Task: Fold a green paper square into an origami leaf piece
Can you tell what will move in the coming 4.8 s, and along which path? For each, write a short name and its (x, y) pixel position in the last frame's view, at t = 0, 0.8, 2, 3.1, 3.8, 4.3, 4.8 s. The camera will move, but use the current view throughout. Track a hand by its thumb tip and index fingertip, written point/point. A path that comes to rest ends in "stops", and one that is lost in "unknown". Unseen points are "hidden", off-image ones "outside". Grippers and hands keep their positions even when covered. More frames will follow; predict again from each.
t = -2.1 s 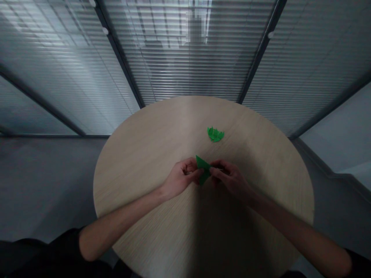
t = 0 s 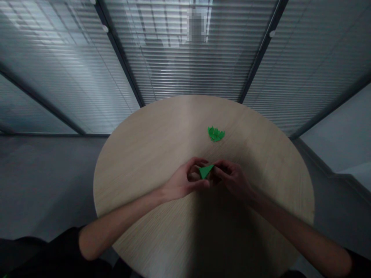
folded green paper sheet: (205, 171) (202, 170) (204, 170) (204, 167) (205, 163) (205, 165) (204, 166)
left hand: (212, 181)/(208, 167) (209, 171)/(201, 178) (208, 171)/(203, 171) (208, 171)/(203, 163) (204, 163)/(202, 169) (204, 161)/(202, 169) (203, 160)/(202, 172)
right hand: (210, 167)/(211, 172) (209, 170)/(208, 177) (208, 170)/(208, 170) (210, 166)/(208, 173) (208, 169)/(207, 174) (205, 172)/(207, 179) (204, 174)/(206, 180)

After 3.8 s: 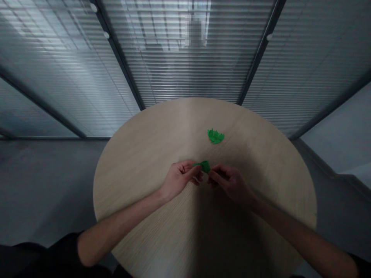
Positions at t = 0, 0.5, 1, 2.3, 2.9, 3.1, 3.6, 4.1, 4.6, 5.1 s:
folded green paper sheet: (205, 166) (205, 168) (204, 169) (205, 171) (207, 172) (208, 176) (206, 173) stops
left hand: (204, 166)/(202, 172) (204, 165)/(202, 172) (203, 163)/(203, 176) (204, 165)/(204, 177) (206, 169)/(204, 180) (207, 171)/(206, 182) (206, 169)/(204, 180) (207, 169)/(203, 176) (206, 173)/(204, 177) (208, 176)/(208, 175)
right hand: (208, 172)/(207, 177) (205, 175)/(207, 182) (205, 178)/(206, 184) (204, 177)/(207, 185) (204, 177)/(207, 183) (205, 175)/(210, 182) (205, 179)/(209, 181) (206, 176)/(208, 178) (203, 180)/(208, 181) (203, 181)/(210, 183)

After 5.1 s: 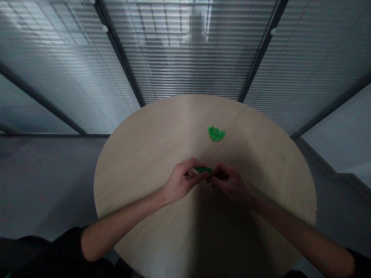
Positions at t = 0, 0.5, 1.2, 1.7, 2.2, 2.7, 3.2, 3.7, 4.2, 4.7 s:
left hand: (208, 173)/(208, 173) (209, 174)/(206, 175) (206, 166)/(200, 175) (205, 165)/(202, 178) (204, 162)/(200, 176) (205, 163)/(201, 180) (208, 172)/(208, 167) (211, 175)/(205, 172) (212, 176)/(206, 174) (210, 172)/(204, 178)
right hand: (203, 178)/(210, 180) (202, 179)/(207, 183) (204, 177)/(208, 186) (207, 170)/(209, 181) (218, 161)/(208, 179) (211, 167)/(212, 180) (213, 162)/(214, 177) (207, 173)/(211, 177) (209, 172)/(210, 178) (211, 170)/(211, 174)

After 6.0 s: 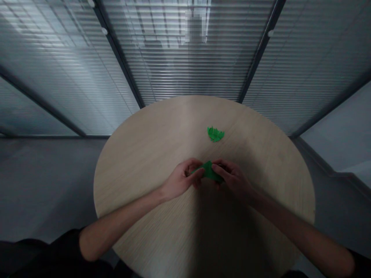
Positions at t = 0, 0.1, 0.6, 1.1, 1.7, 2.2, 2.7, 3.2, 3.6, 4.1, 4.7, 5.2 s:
left hand: (208, 169)/(205, 169) (208, 171)/(204, 172) (209, 173)/(206, 179) (209, 171)/(205, 178) (210, 175)/(206, 182) (209, 173)/(204, 181) (208, 172)/(203, 180) (209, 171)/(203, 179) (205, 169)/(201, 182) (208, 172)/(201, 185) (206, 172)/(203, 182) (205, 174)/(198, 180)
right hand: (211, 165)/(208, 169) (211, 165)/(208, 171) (208, 169)/(207, 172) (206, 170)/(209, 174) (206, 173)/(209, 178) (208, 169)/(210, 180) (205, 175)/(208, 183) (204, 179)/(209, 185) (208, 177)/(211, 181) (212, 164)/(213, 178) (211, 164)/(208, 172) (207, 172)/(202, 168)

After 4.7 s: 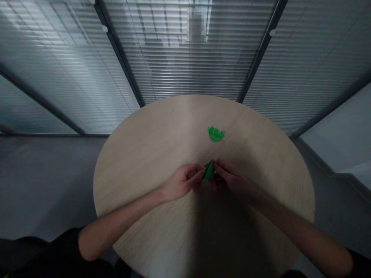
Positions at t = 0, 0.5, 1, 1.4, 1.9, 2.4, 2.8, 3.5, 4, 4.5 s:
left hand: (206, 172)/(203, 181) (205, 174)/(198, 179) (214, 191)/(203, 174) (205, 174)/(203, 165) (202, 168)/(205, 166) (205, 173)/(204, 167) (207, 177)/(206, 171) (202, 173)/(201, 173) stops
right hand: (211, 164)/(209, 172) (208, 172)/(203, 167) (209, 169)/(204, 170) (209, 168)/(207, 168) (214, 163)/(209, 165) (211, 163)/(208, 166) (207, 170)/(203, 171) (205, 176)/(201, 173) (204, 181)/(202, 171) (208, 170)/(203, 173)

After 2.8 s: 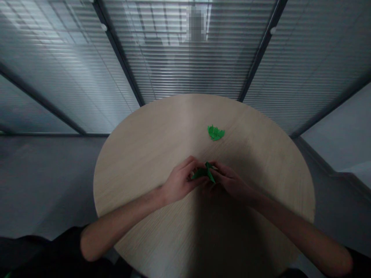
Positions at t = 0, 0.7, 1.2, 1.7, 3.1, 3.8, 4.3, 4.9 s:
left hand: (207, 177)/(206, 171) (202, 172)/(201, 172) (201, 173)/(201, 173) (202, 171)/(201, 171) (203, 171)/(202, 167) (202, 171)/(202, 165) (204, 175)/(206, 166) (203, 171)/(202, 169)
right hand: (207, 170)/(203, 170) (205, 175)/(201, 172) (204, 181)/(202, 171) (208, 170)/(203, 172) (211, 166)/(205, 164) (210, 166)/(204, 163) (210, 168)/(204, 163) (205, 177)/(203, 164)

